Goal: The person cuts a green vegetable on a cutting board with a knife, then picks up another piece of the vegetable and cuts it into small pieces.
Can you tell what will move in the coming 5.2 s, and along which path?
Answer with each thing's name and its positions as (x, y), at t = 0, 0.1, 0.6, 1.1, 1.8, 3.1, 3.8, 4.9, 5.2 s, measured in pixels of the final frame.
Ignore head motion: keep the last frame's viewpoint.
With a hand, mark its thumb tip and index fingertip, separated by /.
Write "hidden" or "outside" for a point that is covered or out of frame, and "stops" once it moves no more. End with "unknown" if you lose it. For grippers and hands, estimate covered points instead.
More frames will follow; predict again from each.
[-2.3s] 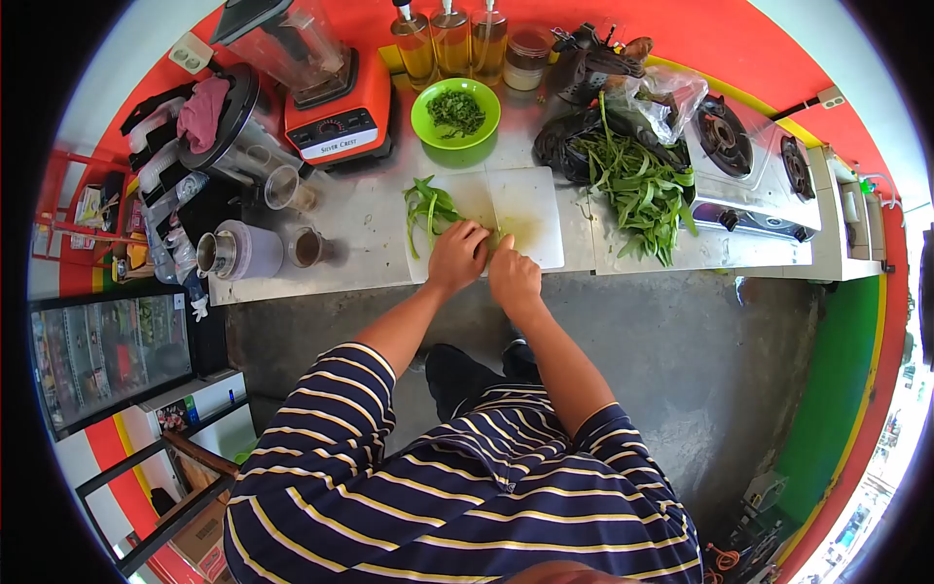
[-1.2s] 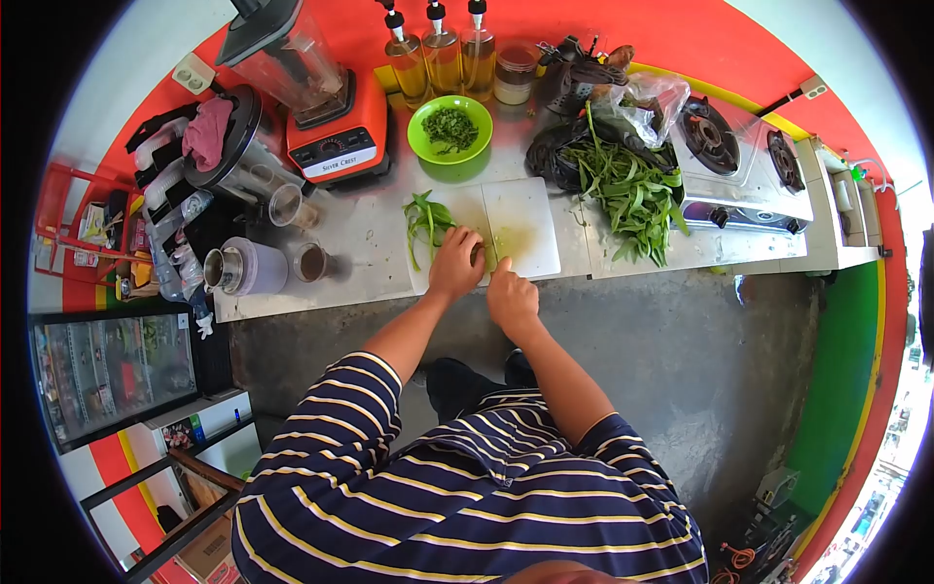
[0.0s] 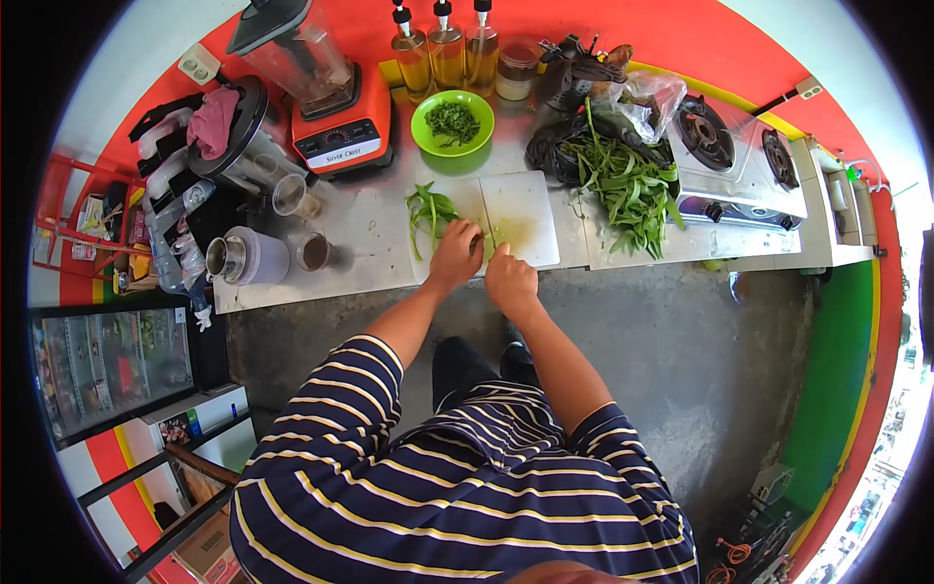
kitchen knife: (489, 226) (489, 230) (486, 232) (486, 232) (484, 231) (475, 232) (475, 236) (489, 229) (517, 220)
green vegetable stem: (485, 237) (483, 238) (482, 242) (482, 244) (476, 245) (472, 245) (472, 245) (468, 245) (477, 240)
left hand: (480, 239)/(478, 234) (481, 238)/(479, 234) (477, 238)/(479, 234) (476, 241)/(482, 239) (470, 243)/(473, 237) (461, 243)/(465, 238) (463, 241)/(465, 237) (467, 243)/(467, 240) (475, 239)/(475, 237)
right hand: (496, 259)/(504, 254) (495, 266)/(504, 262) (493, 271)/(502, 264) (488, 268)/(498, 262) (488, 268)/(498, 259) (489, 267)/(498, 256) (490, 273)/(499, 262) (496, 267)/(509, 260) (521, 253)/(535, 250)

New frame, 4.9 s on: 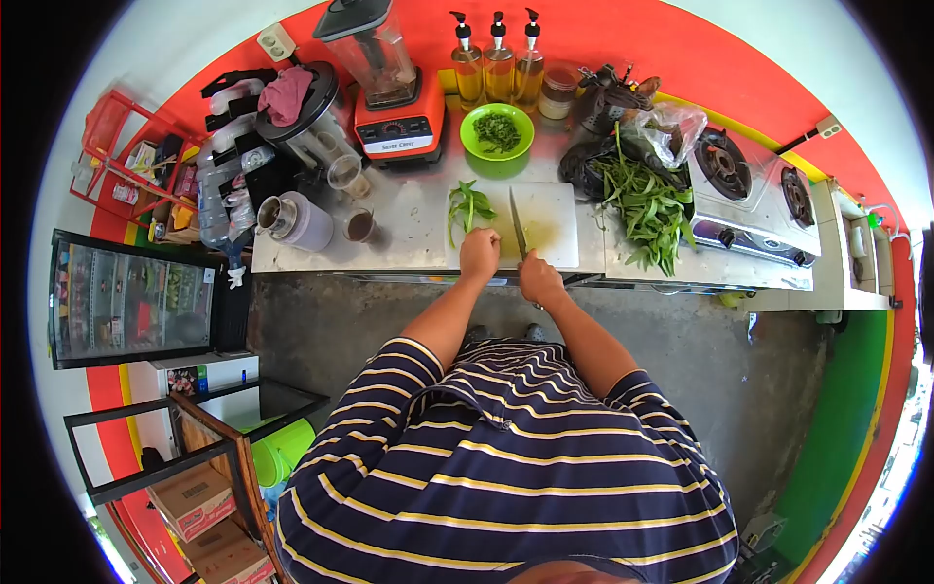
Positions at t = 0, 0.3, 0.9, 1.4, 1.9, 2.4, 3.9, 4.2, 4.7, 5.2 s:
kitchen knife: (518, 228) (544, 223) (534, 229) (532, 231) (532, 232) (528, 228) (530, 230) (545, 228) (539, 232) (537, 234)
green vegetable stem: (498, 239) (506, 236) (532, 240) (528, 239) (530, 243) (530, 241) hidden hidden hidden hidden
green vegetable stalk: (470, 212) (470, 212) (470, 212) (470, 212) (470, 212) (470, 212) (470, 212) (469, 224) (450, 218) (417, 199)
left hand: (497, 237)/(498, 235) (505, 235)/(505, 234) (529, 240)/(528, 237) (528, 238)/(527, 235) (531, 240)/(529, 236) (532, 239)/(528, 241) (460, 248)/(457, 241) (467, 243)/(460, 240) (445, 221)/(443, 220) (417, 197)/(417, 195)
right hand: (521, 262)/(533, 259) (544, 253)/(557, 252) (544, 265)/(551, 261) (547, 268)/(551, 261) (547, 275)/(553, 266) (544, 270)/(548, 262) (543, 264)/(552, 258) (549, 259)/(561, 259) (546, 265)/(559, 271) (537, 262)/(552, 273)

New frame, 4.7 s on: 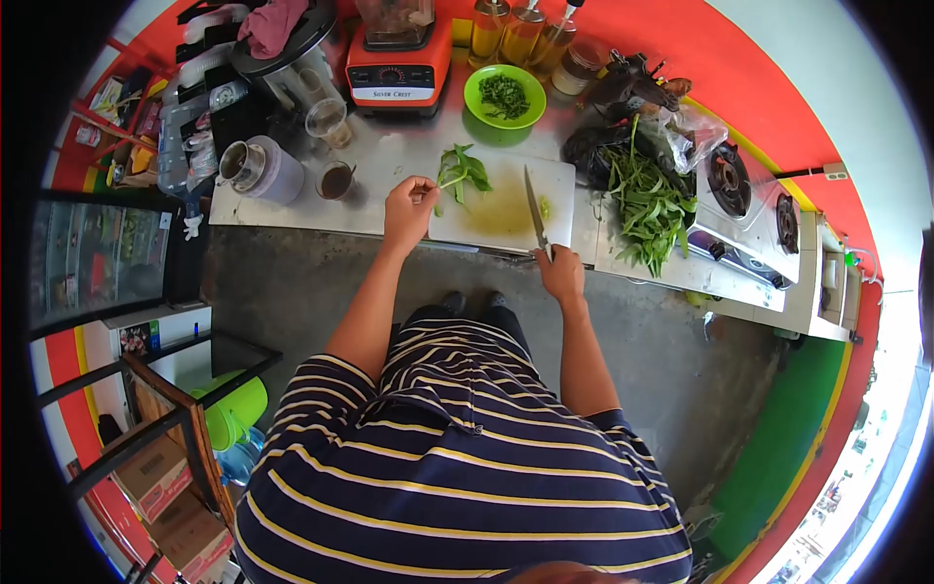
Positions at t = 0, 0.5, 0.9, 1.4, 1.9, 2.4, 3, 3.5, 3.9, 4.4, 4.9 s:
kitchen knife: (536, 213) (533, 215) (514, 219) (529, 216) (521, 217) (523, 205) (518, 211) (515, 206) (512, 204) (509, 194) (508, 192)
green vegetable stalk: (442, 185) (411, 161) (484, 195) (506, 214) stops
left hand: (437, 189)/(435, 188) (413, 160)/(412, 156) (490, 195)/(488, 192) (503, 215)/(505, 204) (496, 219)/(505, 211) (501, 222)/(508, 211) (500, 221)/(507, 212) stops
right hand: (538, 250)/(549, 257) (529, 245)/(542, 259) (516, 251)/(529, 263) (525, 252)/(535, 262) (518, 251)/(531, 257) (520, 242)/(533, 246) (512, 244)/(524, 248) (513, 240)/(524, 244) (510, 241)/(522, 247) (509, 229)/(523, 233) (507, 228)/(520, 230)

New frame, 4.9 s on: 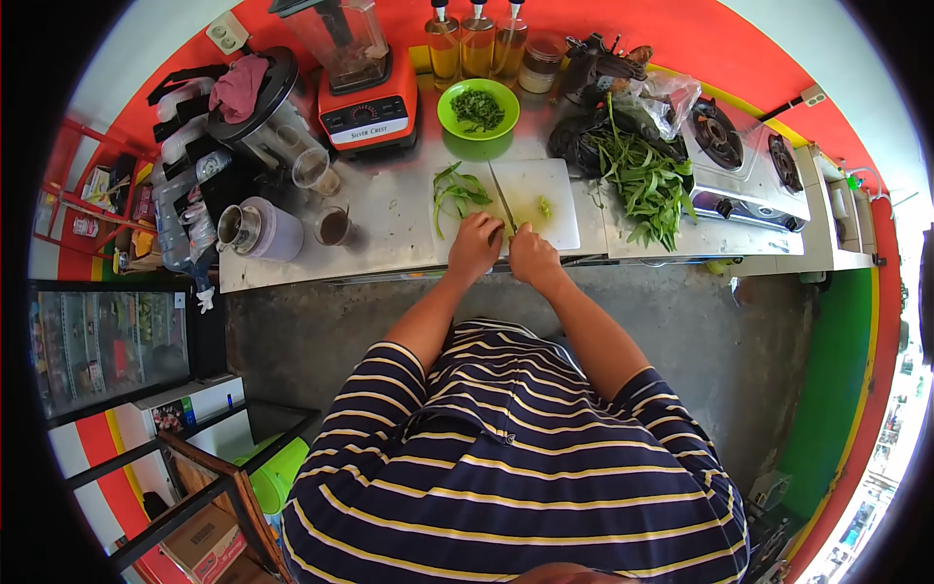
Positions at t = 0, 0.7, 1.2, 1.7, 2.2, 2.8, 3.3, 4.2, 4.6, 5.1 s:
kitchen knife: (504, 200) (501, 211) (542, 199) (524, 204) (525, 216) (520, 215) (520, 208) (519, 210) stops
right hand: (511, 236)/(524, 236) (512, 251)/(522, 248) (544, 234)/(557, 235) (534, 237)/(546, 244) (528, 249)/(541, 255) (524, 249)/(539, 253) stops

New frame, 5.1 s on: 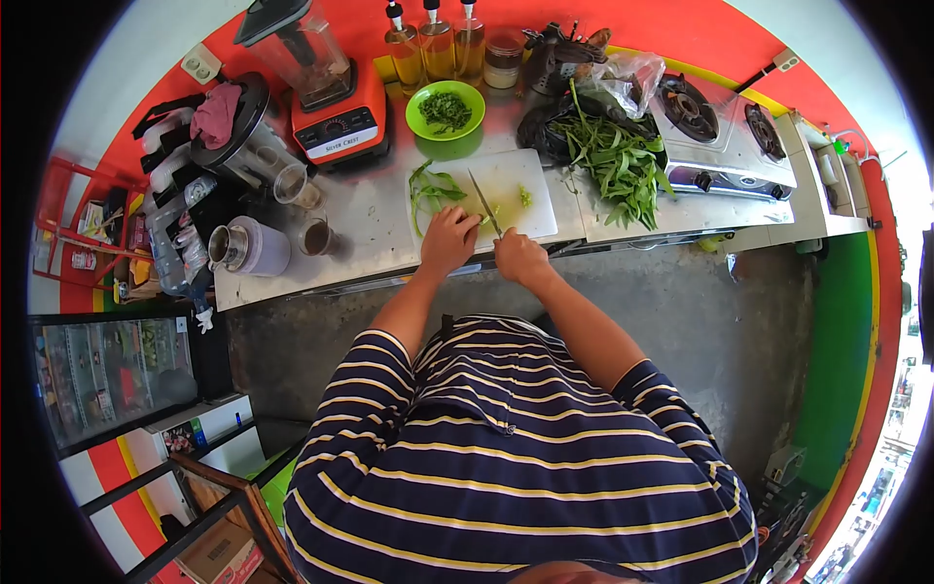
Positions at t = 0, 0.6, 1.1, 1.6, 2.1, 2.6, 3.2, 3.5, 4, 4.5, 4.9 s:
kitchen knife: (485, 204) (510, 200) (519, 204) (520, 197) (500, 202) (496, 203) (490, 194) (490, 201) (486, 195) stops
right hand: (495, 239)/(512, 240) (519, 235)/(532, 238) (534, 237)/(544, 237) (533, 228)/(542, 229) (512, 236)/(527, 234) (510, 239)/(526, 236) (504, 232)/(520, 230) (502, 240)/(518, 237) (499, 232)/(515, 230) stops

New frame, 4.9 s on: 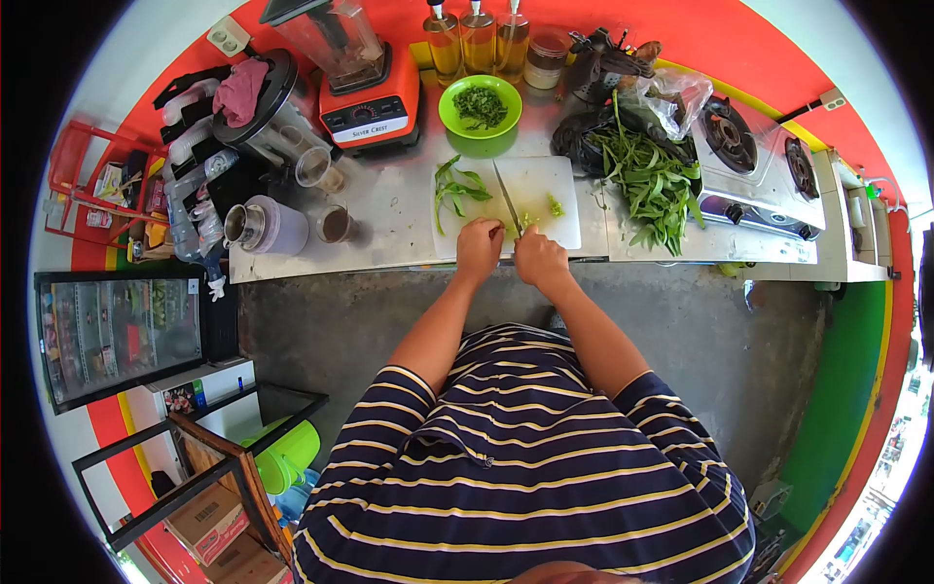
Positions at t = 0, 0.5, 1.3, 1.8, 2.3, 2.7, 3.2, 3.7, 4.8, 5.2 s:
kitchen knife: (508, 200) (506, 204) (499, 202) (497, 198) (503, 201) (520, 221) (546, 223) (549, 227) (547, 234) (551, 223)
leafy green sprig: (463, 185) (463, 185) (463, 185) (463, 185) (463, 185) (463, 185) (463, 185) (463, 185) (465, 231) (487, 230)
left hand: (503, 227)/(501, 224) (503, 227)/(500, 224) (501, 227)/(500, 224) (502, 228)/(500, 225) (495, 233)/(497, 227) (427, 264)/(431, 250) (434, 244)/(438, 227) (437, 237)/(442, 230) (504, 224)/(497, 218) (528, 234)/(527, 222)
right hand: (517, 239)/(533, 238) (512, 245)/(528, 246) (509, 247)/(526, 246) (511, 240)/(525, 238) (514, 243)/(529, 239) (543, 246)/(552, 240) (570, 252)/(575, 243) (572, 258)/(577, 254) (575, 274)/(573, 261) (569, 267)/(570, 254)

